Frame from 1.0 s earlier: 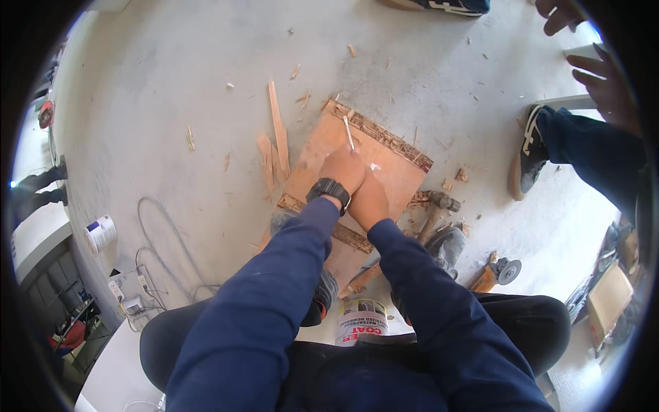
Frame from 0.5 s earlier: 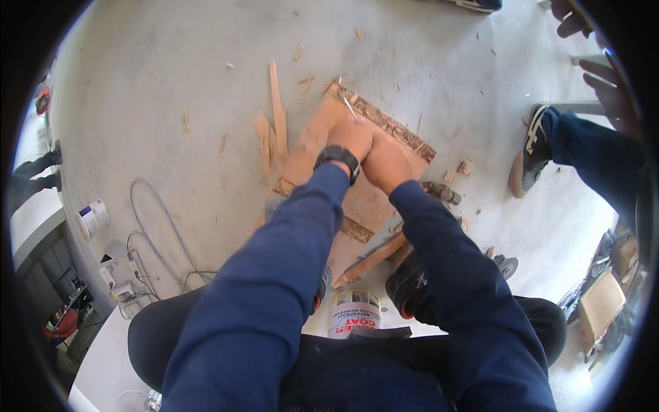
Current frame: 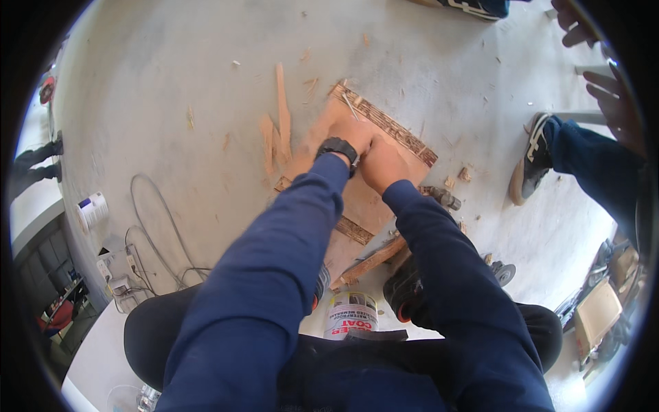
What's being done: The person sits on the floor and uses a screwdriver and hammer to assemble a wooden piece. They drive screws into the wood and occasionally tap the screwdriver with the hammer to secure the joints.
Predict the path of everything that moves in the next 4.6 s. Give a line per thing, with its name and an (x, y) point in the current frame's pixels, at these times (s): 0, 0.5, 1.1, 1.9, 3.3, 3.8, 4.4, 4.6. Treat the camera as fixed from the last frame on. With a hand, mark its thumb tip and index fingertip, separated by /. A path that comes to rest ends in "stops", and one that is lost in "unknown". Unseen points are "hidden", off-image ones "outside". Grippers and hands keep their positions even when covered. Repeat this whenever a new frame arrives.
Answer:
green-handled screwdriver: (358, 121) (361, 129) (347, 130) (348, 121) (344, 125) (345, 118) (346, 113) (346, 125)
left hand: (367, 126)/(361, 134) (361, 124)/(358, 132) (348, 127)/(345, 140) (349, 123)/(342, 127) (344, 130)/(341, 141) (351, 115)/(346, 123) (351, 110)/(346, 115) (349, 127)/(344, 134)
right hand: (365, 148)/(372, 147) (360, 153)/(366, 147) (351, 150)/(353, 156) (340, 152)/(350, 149) (343, 149)/(346, 152) (340, 144)/(345, 136) (336, 145)/(347, 130) (339, 163)/(349, 153)

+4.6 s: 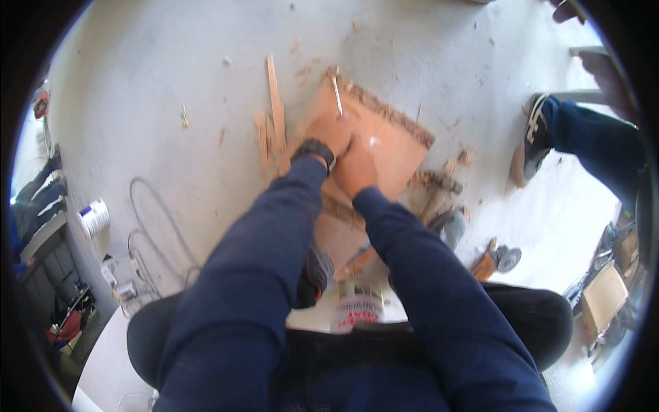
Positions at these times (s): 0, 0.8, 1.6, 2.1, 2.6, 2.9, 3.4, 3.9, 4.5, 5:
green-handled screwdriver: (341, 113) (379, 103) (401, 124) (417, 130) (416, 140) (413, 140) (414, 139) (417, 140) (415, 146) (413, 146)
left hand: (344, 116)/(339, 123) (350, 90)/(346, 94) (377, 113)/(378, 101) (381, 93)/(378, 92) (392, 109)/(391, 108) (384, 113)/(385, 112) (386, 92)/(385, 85) (394, 97)/(386, 89) (396, 112)/(392, 107) (318, 186)/(306, 167)
right hand: (336, 152)/(346, 142) (374, 119)/(383, 128) (396, 139)/(397, 146) (415, 145)/(414, 152) (411, 155)/(409, 163) (409, 152)/(408, 163) (409, 151)/(409, 160) (407, 151)/(411, 163) (403, 163)/(410, 167) (395, 161)/(400, 163)

